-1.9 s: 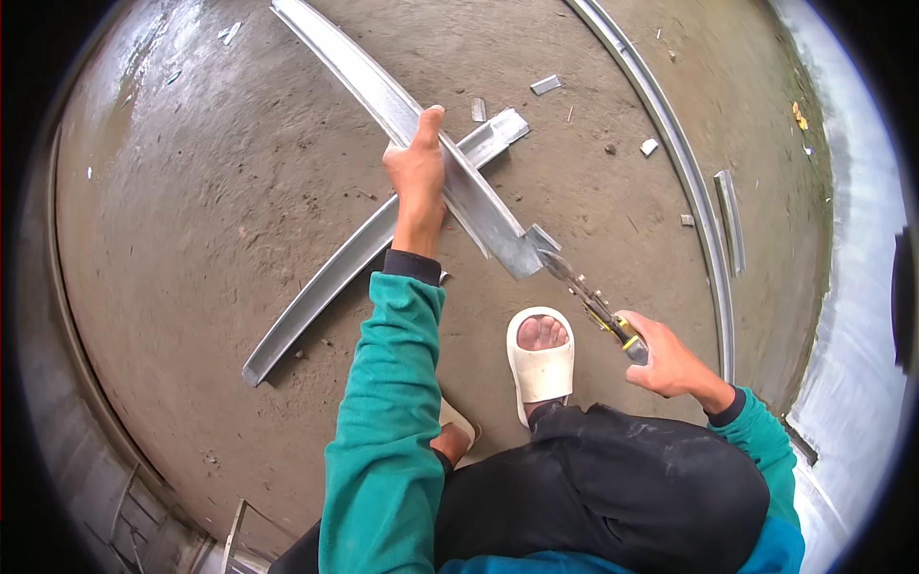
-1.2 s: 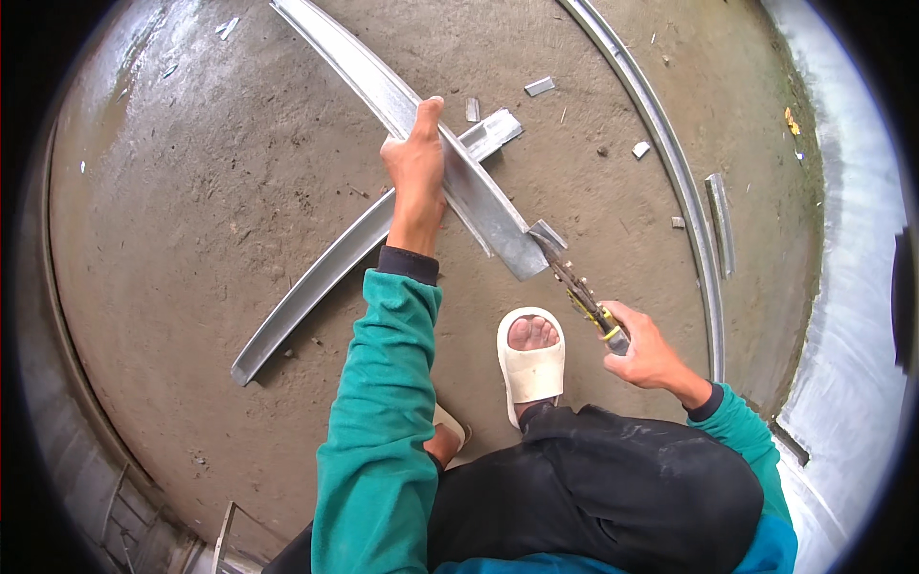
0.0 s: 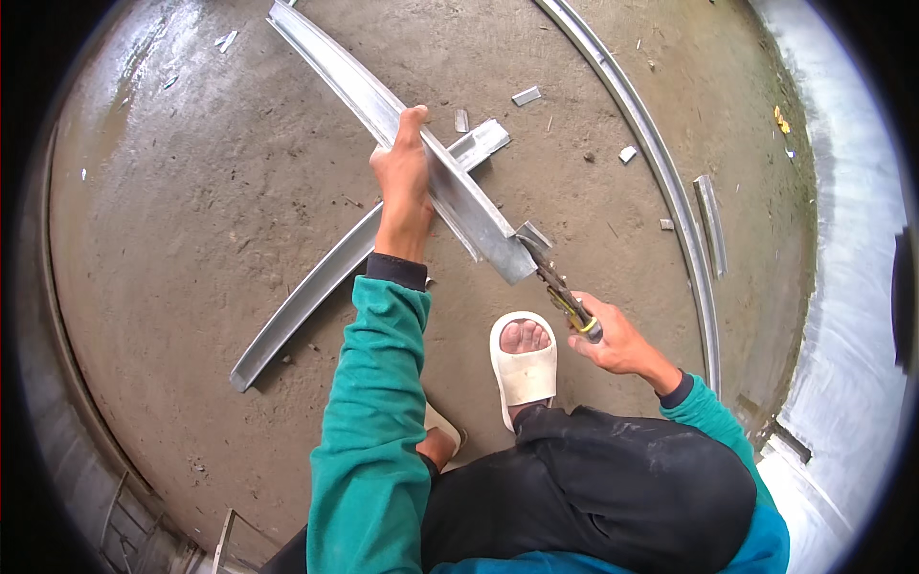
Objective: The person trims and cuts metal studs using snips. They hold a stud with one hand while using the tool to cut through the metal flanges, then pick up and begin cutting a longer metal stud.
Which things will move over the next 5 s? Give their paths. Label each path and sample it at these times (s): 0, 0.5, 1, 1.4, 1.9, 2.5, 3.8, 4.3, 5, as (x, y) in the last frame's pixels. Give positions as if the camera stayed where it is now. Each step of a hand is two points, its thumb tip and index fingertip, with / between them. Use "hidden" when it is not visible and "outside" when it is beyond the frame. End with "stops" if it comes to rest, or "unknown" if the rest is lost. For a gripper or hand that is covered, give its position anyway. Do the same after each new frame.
short metal stud with notched end: (405, 141) (399, 143) (399, 142) (398, 145) (397, 148) (389, 146) (340, 155) (357, 153) (358, 157)
yellow-handled tin snips: (560, 291) (555, 298) (555, 298) (552, 300) (547, 293) (555, 281) (589, 323) stops
left hand: (419, 106)/(418, 126) (410, 108)/(414, 125) (413, 107)/(417, 124) (413, 112)/(413, 130) (410, 117)/(411, 132) (399, 122)/(404, 139) (342, 135)/(361, 165) (378, 139)/(385, 155) (377, 142)/(383, 156)
right hand: (573, 343)/(566, 300) (569, 345)/(567, 324) (574, 356)/(556, 300) (580, 362)/(557, 300) (569, 350)/(553, 315) (560, 319)/(571, 293) (569, 285)/(575, 259) (503, 272)/(514, 269) (499, 267)/(512, 262)

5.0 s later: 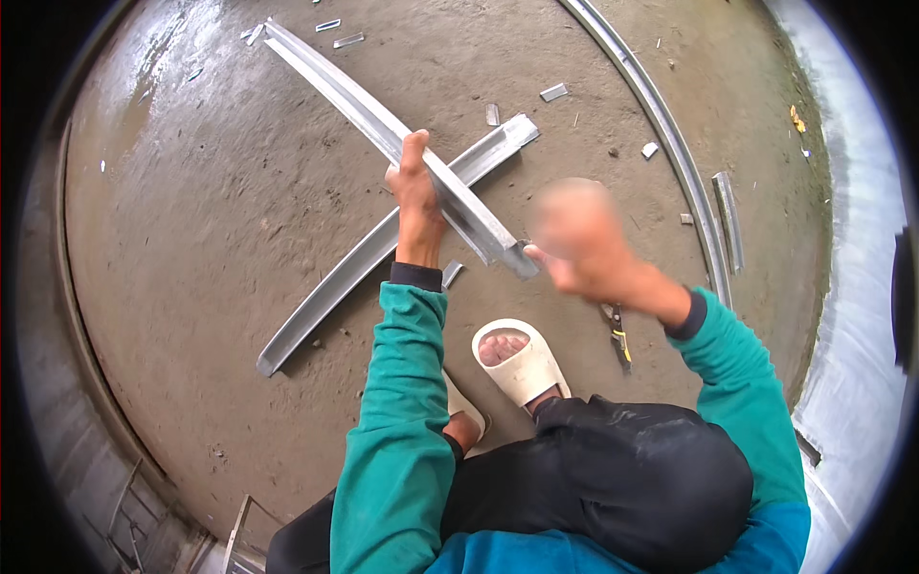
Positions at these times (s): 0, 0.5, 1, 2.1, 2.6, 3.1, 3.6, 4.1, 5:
short metal stud with notched end: (399, 146) (397, 141) (398, 136) (409, 130) (389, 148) (388, 134) (383, 144) (403, 196) (281, 296)
short metal stud: (385, 237) (385, 237) (385, 237) (385, 237) (385, 237) (385, 237) (385, 237) (416, 222) (293, 306)
long metal stud: (672, 136) (672, 136) (672, 136) (672, 136) (672, 136) (672, 136) (672, 136) (672, 136) (653, 74)
small metal offcut: hidden hidden hidden (522, 236) (577, 179) (616, 138) (641, 118) stops
left hand: (419, 132)/(423, 146) (411, 118)/(416, 136) (413, 116)/(413, 135) (425, 114)/(430, 131) (404, 129)/(405, 146) (426, 142)/(409, 154) (334, 285)/(311, 242) (345, 305)/(324, 264) (240, 367)/(222, 344)
right hand: (537, 253)/(548, 248) (526, 242)/(539, 236) (523, 242)/(530, 236) (538, 249)/(538, 244) (577, 177)/(584, 182) (614, 155)/(624, 158) (586, 151)/(587, 112) (471, 203)/(452, 187) (688, 189)/(698, 169)

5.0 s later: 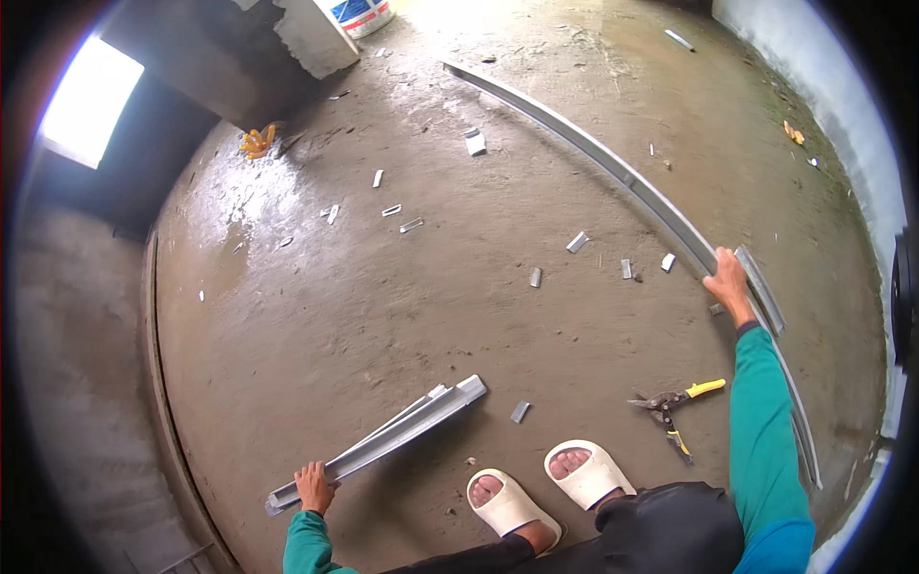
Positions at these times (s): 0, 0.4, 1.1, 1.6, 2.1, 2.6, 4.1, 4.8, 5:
long metal stud: (646, 194) (598, 176) (626, 318) (619, 317) (517, 378) (491, 394) (520, 373) (539, 364) (538, 362)
left hand: (338, 486)/(322, 466) (356, 434)/(310, 388) (358, 404)/(354, 393) (461, 425)/(459, 410) (478, 400)/(473, 400) (400, 446)/(374, 436) (454, 419)/(452, 403) (514, 403)/(511, 401) (511, 357)/(506, 354)
right hand: (709, 281)/(714, 257) (731, 299)/(725, 277) (665, 304)/(650, 290) (674, 278)/(668, 267) (607, 329)/(586, 314) (600, 329)/(587, 322) (607, 368)/(610, 321) (687, 433)/(703, 390) (674, 444)/(678, 419)

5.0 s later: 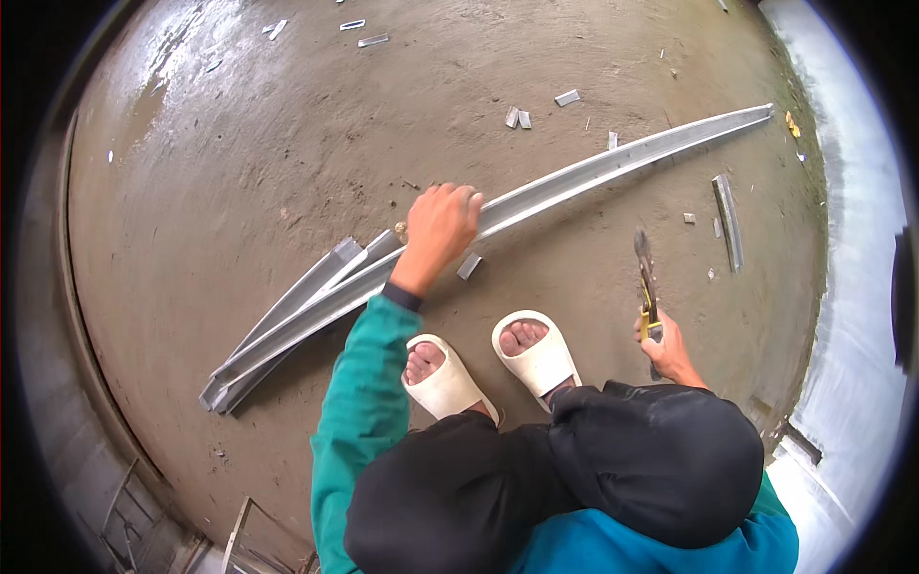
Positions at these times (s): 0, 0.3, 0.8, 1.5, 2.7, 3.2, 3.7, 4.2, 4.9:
yellow-handled tin snips: (649, 294) (592, 278) (563, 287) (549, 286) (558, 291) stops
long metal stud: (510, 208) (514, 211) (514, 219) (513, 222) (518, 233) stops
left hand: (477, 196)/(469, 194) (501, 207)/(490, 229) (507, 223)/(496, 224) (511, 227)/(502, 228) (493, 252)/(494, 241) stops
right hand: (639, 339)/(644, 314) (598, 337)/(590, 305) (580, 341)/(570, 300) (558, 335)/(557, 298) (559, 334)/(565, 314) (564, 338)/(570, 313) (564, 333)/(568, 316) (561, 340)/(563, 311) (567, 340)/(567, 316)

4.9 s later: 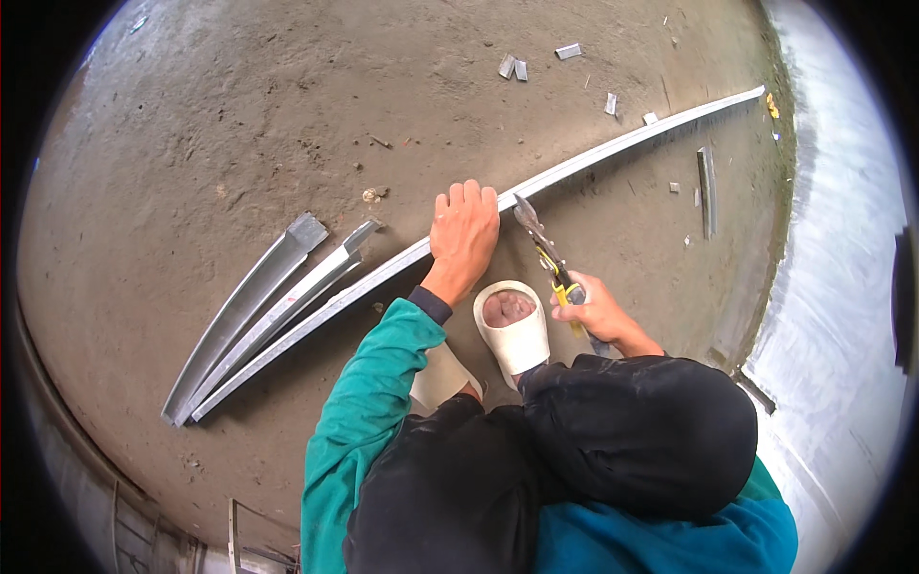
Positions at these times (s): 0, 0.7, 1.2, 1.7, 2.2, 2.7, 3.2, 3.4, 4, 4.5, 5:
yellow-handled tin snips: (550, 258) (556, 264) (572, 282) (563, 281) (544, 267) (546, 263) (542, 254) (539, 251) (541, 252) (542, 249) (549, 246)
long metal stud: (508, 198) (504, 194) (499, 190) (486, 184) (483, 190) (486, 188) (486, 188) (490, 185) (494, 180) (498, 181) (499, 175)
left hand: (478, 216)/(481, 208) (484, 214)/(476, 196) (499, 211)/(482, 208) (491, 211)/(463, 211) (486, 208)/(455, 201) (493, 204)/(460, 199) (493, 203)/(462, 199) (494, 202)/(463, 195) (493, 205)/(470, 189) (494, 202)/(470, 190) (496, 196)/(470, 183)
right hand: (557, 315)/(552, 286) (568, 321)/(558, 299) (585, 340)/(579, 314) (579, 338)/(566, 297) (560, 323)/(553, 280) (565, 323)/(562, 295) (555, 310)/(555, 288) (552, 309)/(552, 284) (554, 303)/(553, 294) (554, 294)/(550, 284) (544, 298)/(549, 295)

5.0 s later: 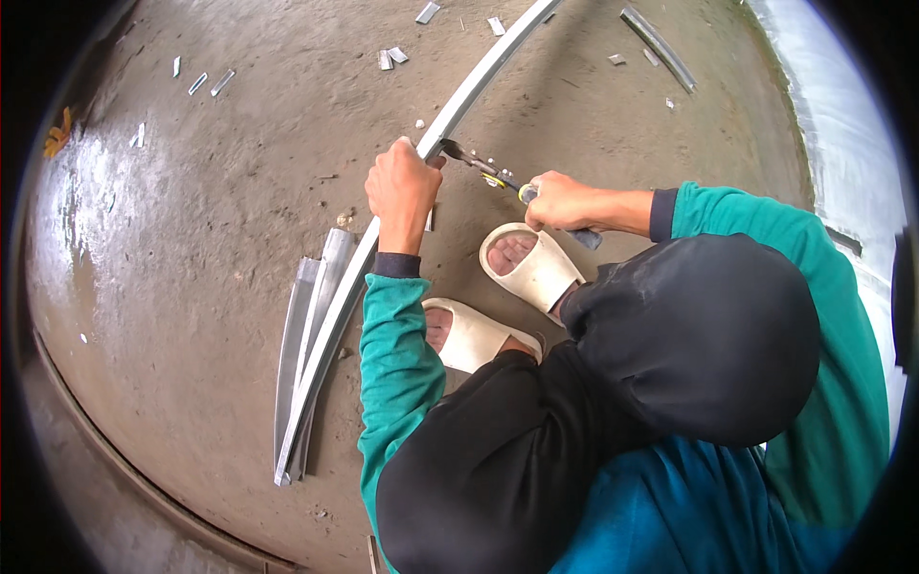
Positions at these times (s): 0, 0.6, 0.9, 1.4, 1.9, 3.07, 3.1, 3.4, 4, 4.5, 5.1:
yellow-handled tin snips: (500, 175) (504, 172) (505, 171) (495, 171) (580, 162) (614, 162) (614, 162) (614, 162) (601, 158) hidden hidden
long metal stud: (431, 143) (436, 134) (439, 132) (425, 134) (395, 137) hidden hidden hidden hidden hidden outside
left hand: (439, 162)/(412, 164) (443, 156)/(416, 154) (443, 152)/(415, 152) (411, 159)/(402, 154) (389, 182)/(368, 151) unknown
right hand: (531, 224)/(540, 220) (549, 222)/(559, 221) (542, 217)/(555, 218) (535, 219)/(544, 219) (607, 194)/(609, 137) unknown

